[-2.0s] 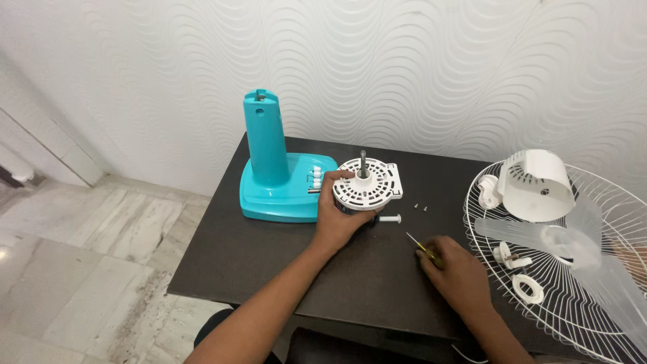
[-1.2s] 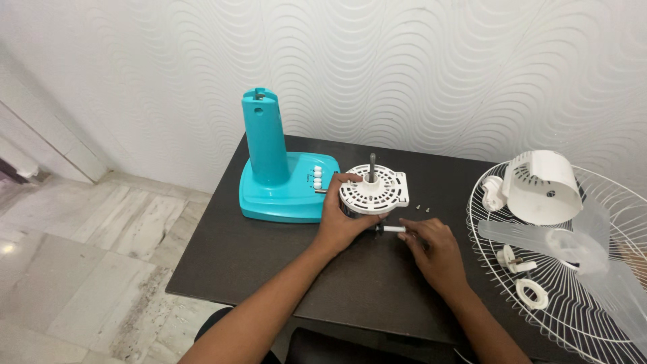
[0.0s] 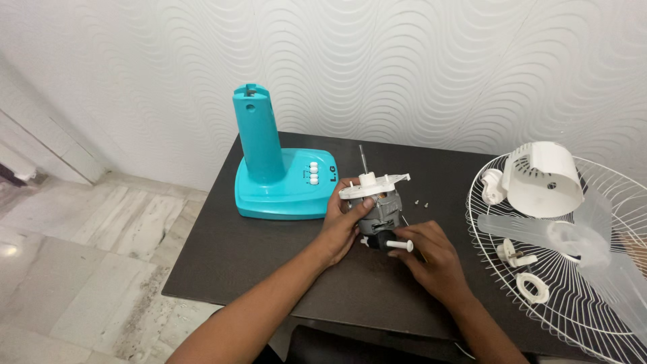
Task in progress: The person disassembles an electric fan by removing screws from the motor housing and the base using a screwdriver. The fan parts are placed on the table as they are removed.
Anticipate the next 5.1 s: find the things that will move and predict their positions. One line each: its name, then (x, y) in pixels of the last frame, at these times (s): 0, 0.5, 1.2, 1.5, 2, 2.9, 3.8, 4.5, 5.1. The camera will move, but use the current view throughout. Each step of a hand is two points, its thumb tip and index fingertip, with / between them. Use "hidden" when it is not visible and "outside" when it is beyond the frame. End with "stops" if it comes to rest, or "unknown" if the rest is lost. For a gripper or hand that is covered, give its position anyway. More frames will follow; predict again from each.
fan motor with white slotted cover: (375, 202) (377, 206) (378, 209) (378, 210) (378, 212) (380, 207) (380, 206) (386, 210) (386, 210)
left hand: (370, 201)/(364, 184) (374, 204)/(367, 188) (377, 208)/(369, 191) (376, 209)/(369, 190) (380, 213)/(369, 192) (389, 226)/(366, 190) (391, 232)/(366, 188) (390, 237)/(367, 198) (389, 237)/(370, 197)
right hand: (392, 254)/(395, 232) (406, 249)/(400, 238) (436, 221)/(424, 202) (429, 223)/(423, 208) (421, 226)/(418, 209) (431, 216)/(429, 216) (436, 204)/(433, 199) stops

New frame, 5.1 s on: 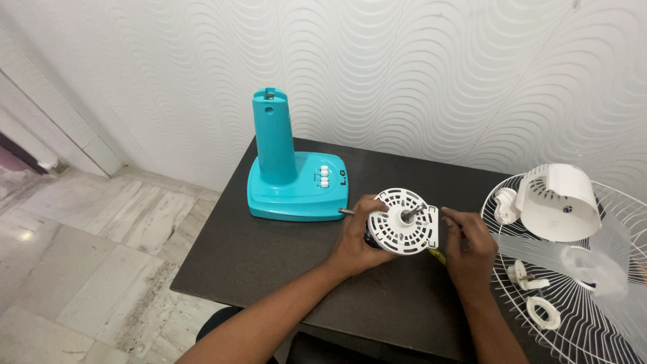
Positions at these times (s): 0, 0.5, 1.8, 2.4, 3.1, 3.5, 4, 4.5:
right hand: (449, 220)/(446, 213) (440, 227)/(428, 210) (440, 232)/(424, 211) (460, 215)/(457, 205) (444, 216)/(443, 203) (429, 228)/(426, 216) (425, 232)/(426, 223) (423, 232)/(424, 224)

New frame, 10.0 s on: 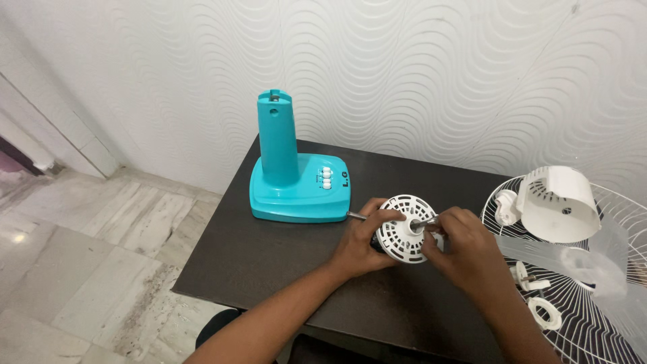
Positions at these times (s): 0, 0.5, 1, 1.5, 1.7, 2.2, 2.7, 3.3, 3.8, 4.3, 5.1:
yellow-handled screwdriver: hidden (448, 262) (448, 262) (448, 262) (448, 262) (448, 262) (448, 262) (448, 262) (443, 258) (498, 236) (429, 210)
small metal screw: hidden (430, 218) (424, 208) (406, 224) (406, 231) (406, 234) (404, 237) hidden hidden hidden hidden
left hand: (409, 258)/(404, 216) (410, 258)/(401, 215) (411, 259)/(398, 214) (412, 261)/(402, 220) (412, 263)/(403, 222) (413, 261)/(401, 223) (414, 262)/(402, 225) (412, 257)/(396, 219) (406, 244)/(382, 204) (408, 244)/(386, 203) (408, 246)/(390, 206)
right hand: (427, 239)/(436, 229) (435, 224)/(432, 214) (431, 213)/(427, 202) (415, 232)/(410, 219) (412, 241)/(412, 228) (410, 247)/(414, 238) (409, 248)/(412, 239) (411, 249)/(404, 232) (438, 272)/(446, 253) (498, 241)/(506, 232) (428, 211)/(430, 202)

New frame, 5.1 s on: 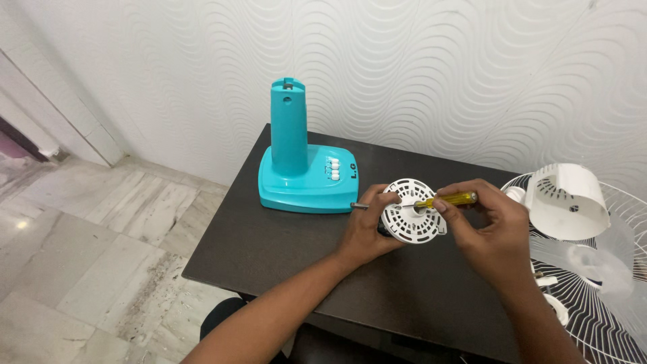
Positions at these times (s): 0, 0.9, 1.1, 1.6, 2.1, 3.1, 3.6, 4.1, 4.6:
yellow-handled screwdriver: (439, 202) (430, 198) (430, 205) (426, 195) (424, 196) (421, 202) (424, 194) (421, 204) (424, 192)
right hand: (438, 203)/(441, 194) (422, 204)/(430, 196) (416, 201)/(438, 203) (417, 193)/(433, 185) (424, 200)/(442, 192) (430, 195)/(458, 199) (431, 192)/(439, 176) (429, 195)/(463, 209) (445, 195)/(442, 174)

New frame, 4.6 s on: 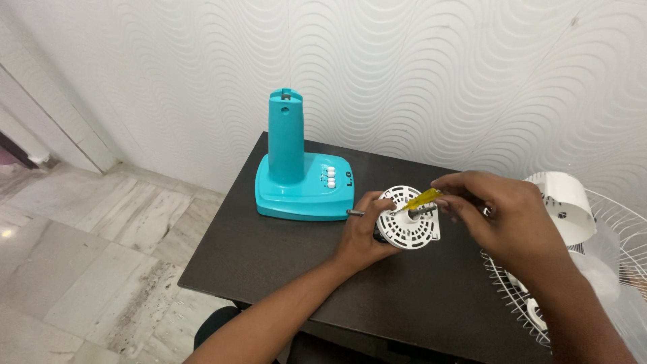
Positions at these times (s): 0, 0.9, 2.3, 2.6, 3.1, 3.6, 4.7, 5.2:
fan motor with white slotted cover: (405, 218) (406, 218) (406, 219) (407, 220) (407, 223) (413, 237) (419, 250) (416, 247)
yellow-handled screwdriver: (420, 200) (418, 205) (420, 210) (420, 212) (419, 222) (431, 250) (443, 285) (449, 294)
left hand: (408, 245)/(394, 205) (409, 244)/(394, 204) (409, 246)/(396, 206) (409, 247)/(395, 207) (409, 249)/(404, 206) (411, 263)/(417, 224) (417, 256)/(433, 246) (415, 252)/(436, 249)
right hand: (440, 203)/(437, 182) (424, 213)/(435, 199) (414, 217)/(433, 204) (415, 215)/(437, 209) (418, 231)/(435, 224) (431, 265)/(442, 251) (437, 289)/(439, 289) (435, 293)/(444, 278)

